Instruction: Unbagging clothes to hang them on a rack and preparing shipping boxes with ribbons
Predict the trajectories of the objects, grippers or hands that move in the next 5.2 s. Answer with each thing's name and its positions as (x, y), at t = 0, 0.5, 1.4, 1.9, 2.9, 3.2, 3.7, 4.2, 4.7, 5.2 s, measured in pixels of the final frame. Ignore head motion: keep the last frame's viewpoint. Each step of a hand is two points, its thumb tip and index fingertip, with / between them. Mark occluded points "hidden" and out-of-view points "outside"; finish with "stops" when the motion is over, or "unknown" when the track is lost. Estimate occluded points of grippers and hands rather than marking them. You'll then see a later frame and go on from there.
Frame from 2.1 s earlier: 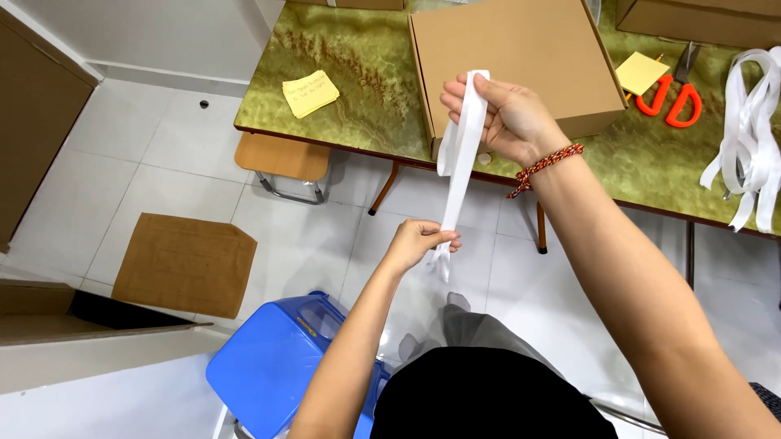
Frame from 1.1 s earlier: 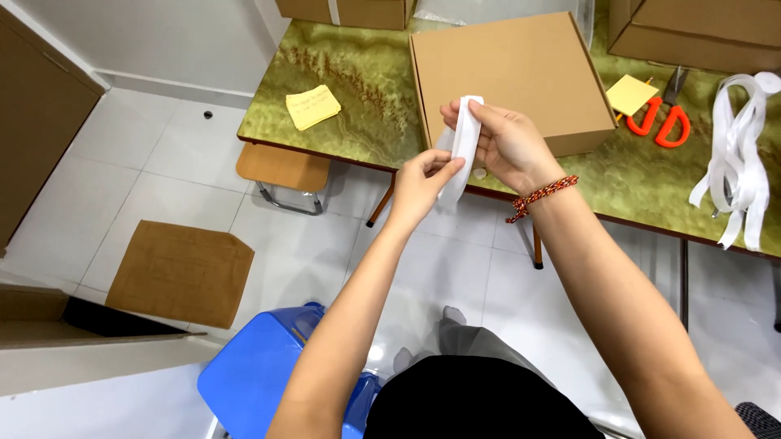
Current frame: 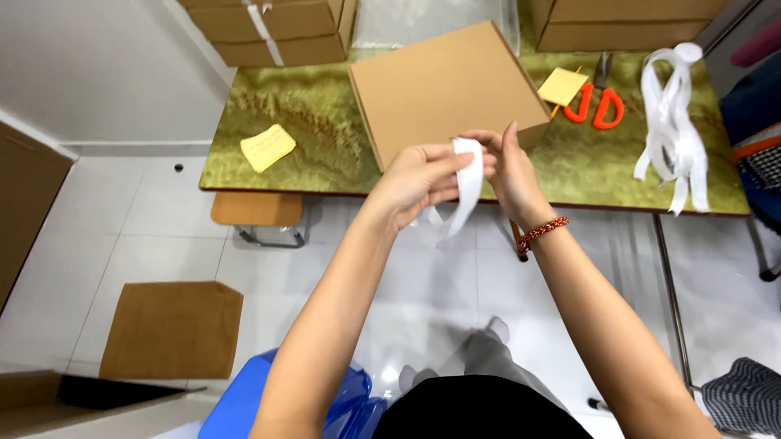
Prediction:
white ribbon strip: (469, 183) (588, 125) (666, 121) (691, 94) hidden hidden hidden hidden hidden hidden
brown cardboard mailer box: (445, 98) (445, 98) (445, 98) (445, 98) (414, 135) (400, 138) (400, 137) (391, 128) (365, 94) (366, 103)
left hand: (481, 152)/(482, 147) (598, 52)/(586, 52) (641, 70)/(630, 79) (612, 119)/(615, 126) (429, 184)/(416, 212) (408, 196)/(407, 217) (401, 195)/(395, 204) (333, 50)/(323, 65) outside (341, 126)/(324, 129)
right hand: (514, 123)/(461, 136) (572, 156)/(569, 174) (649, 154)/(663, 153) (652, 119)/(652, 112) (512, 143)/(507, 142) (498, 138)/(496, 139) (487, 104)/(479, 121) (458, 118)/(455, 106) (455, 106)/(452, 96) (446, 101)/(439, 80)

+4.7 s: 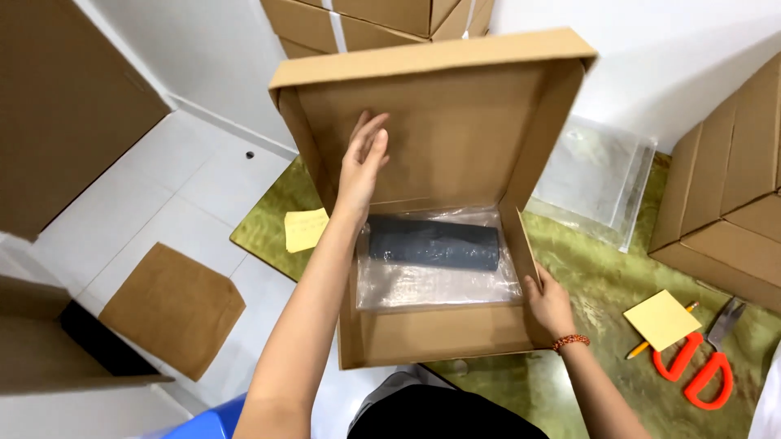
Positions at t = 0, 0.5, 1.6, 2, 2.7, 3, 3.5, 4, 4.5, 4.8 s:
clear plastic garment bag: (437, 262) (438, 265) (450, 249) (459, 282) (481, 349) (476, 362) (461, 366) (467, 358) (466, 369) (464, 356)
black printed T-shirt: (433, 243) (433, 243) (457, 248) (458, 265) (441, 292) stops
left hand: (385, 133)/(385, 117) (388, 255)/(373, 240) (371, 245)/(366, 222) (365, 263)/(366, 221) outside/(382, 393) outside outside outside outside outside
right hand: (527, 278)/(529, 260) (517, 278)/(519, 253) (554, 227)/(541, 213) (597, 235)/(578, 214) (657, 388)/(619, 347) outside/(618, 418) outside outside outside outside

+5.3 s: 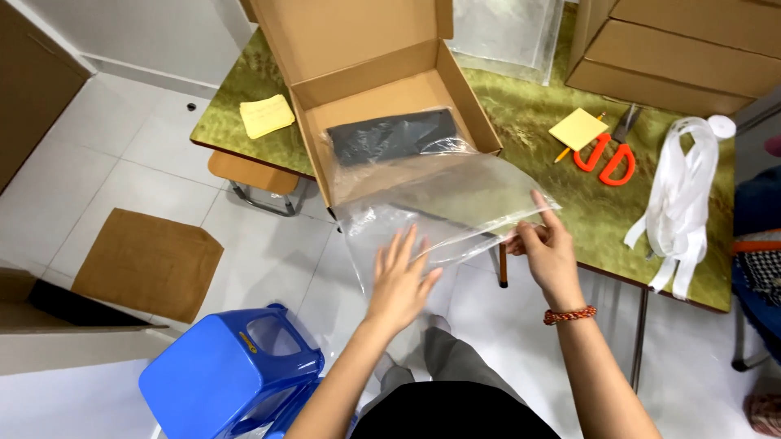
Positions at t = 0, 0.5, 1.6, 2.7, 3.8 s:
clear plastic garment bag: (433, 201) (428, 197) (449, 186) (470, 97) (383, 142)
black printed T-shirt: (393, 137) (393, 137) (398, 140) (364, 96) (503, 103)
left hand: (441, 273)/(429, 244) (368, 252)/(380, 206) (318, 128)/(339, 148) (322, 112)/(326, 114) (254, 148)/(255, 148)
right hand: (522, 224)/(534, 190) (479, 238)/(479, 217) (405, 161)/(378, 122) (386, 95)/(366, 96) (473, 106)/(485, 97)

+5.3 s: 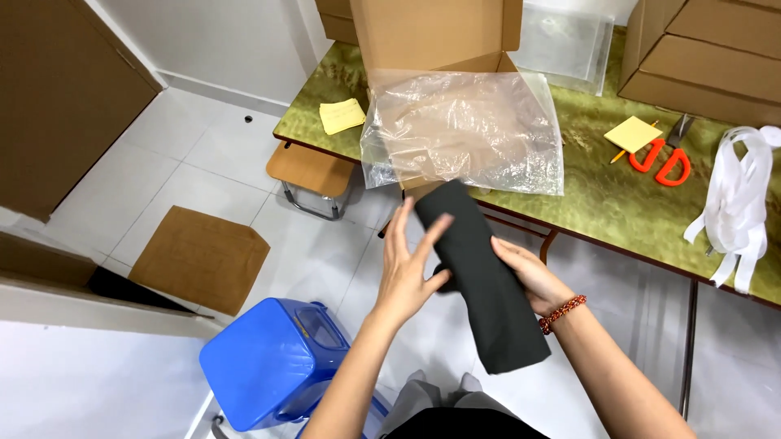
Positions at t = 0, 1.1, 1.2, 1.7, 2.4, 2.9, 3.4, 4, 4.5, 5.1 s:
black printed T-shirt: (482, 276) (472, 299) (474, 300) (514, 258) (475, 307) (510, 273) (519, 300) (488, 283) (513, 275) (516, 302)
left hand: (447, 270)/(444, 220) (459, 264)/(467, 274) (450, 248)/(459, 258) (483, 275)/(486, 242) (477, 257)/(486, 263) (471, 270)/(467, 243) (469, 246)/(478, 258) (474, 222)/(489, 230) (490, 241)/(497, 252) (541, 255)/(525, 236)
right hand: (493, 234)/(475, 242) (529, 281)/(522, 248) (528, 257)/(527, 242) (519, 221)/(517, 219) (522, 279)/(520, 258) (525, 225)/(522, 214) (573, 220)/(542, 219) (567, 246)/(526, 277) (537, 240)/(531, 230) (541, 229)/(533, 231)

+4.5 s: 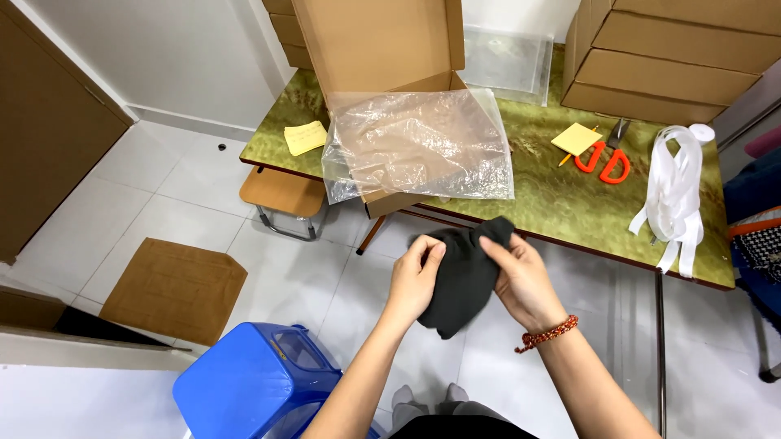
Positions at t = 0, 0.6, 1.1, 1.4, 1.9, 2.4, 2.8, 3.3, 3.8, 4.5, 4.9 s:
black printed T-shirt: (464, 274) (465, 299) (476, 276) (559, 274) (778, 333) outside outside outside outside outside outside
left hand: (439, 244)/(447, 253) (482, 252)/(468, 236) (475, 232)/(480, 229) (481, 192)/(487, 190) outside/(759, 217) outside outside outside unknown
right hand: (482, 240)/(477, 231) (483, 228)/(478, 231) (520, 233)/(509, 234) (715, 269)/(699, 263) outside unknown

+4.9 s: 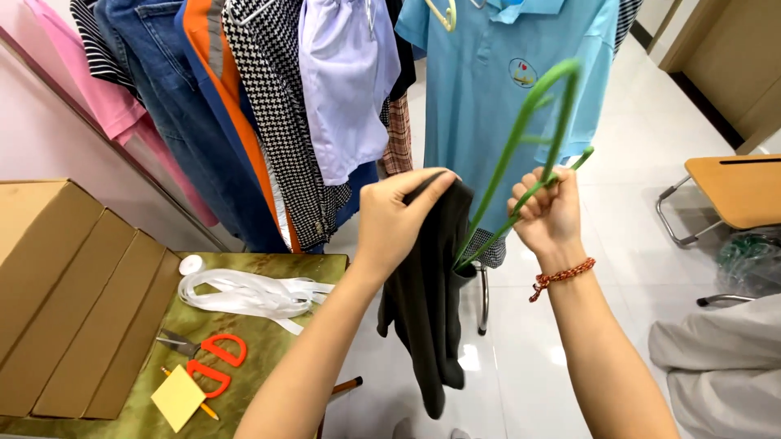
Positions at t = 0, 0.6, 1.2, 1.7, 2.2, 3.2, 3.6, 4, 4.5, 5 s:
black printed T-shirt: (427, 287) (410, 263) (422, 255) (468, 261) (503, 261) (505, 210) (506, 119) (485, 80) (453, 90) hidden
green plastic hanger: (522, 177) (489, 188) (499, 187) (489, 188) (492, 169) (520, 85) outside outside hidden hidden
left hand: (449, 177)/(453, 174) (367, 181)/(374, 176) (328, 163)/(336, 158) (400, 197)/(403, 195) (429, 168)/(429, 166) (477, 53)/(494, 42) (427, 17)/(445, 30) outside (375, 64)/(378, 95) (226, 349)/(233, 339)
right hand: (552, 171)/(555, 194) (536, 158)/(547, 178) (554, 156)/(556, 175) (510, 149)/(504, 152) (525, 148)/(507, 137) (525, 129)/(510, 121) outside outside outside (186, 327)/(164, 328)

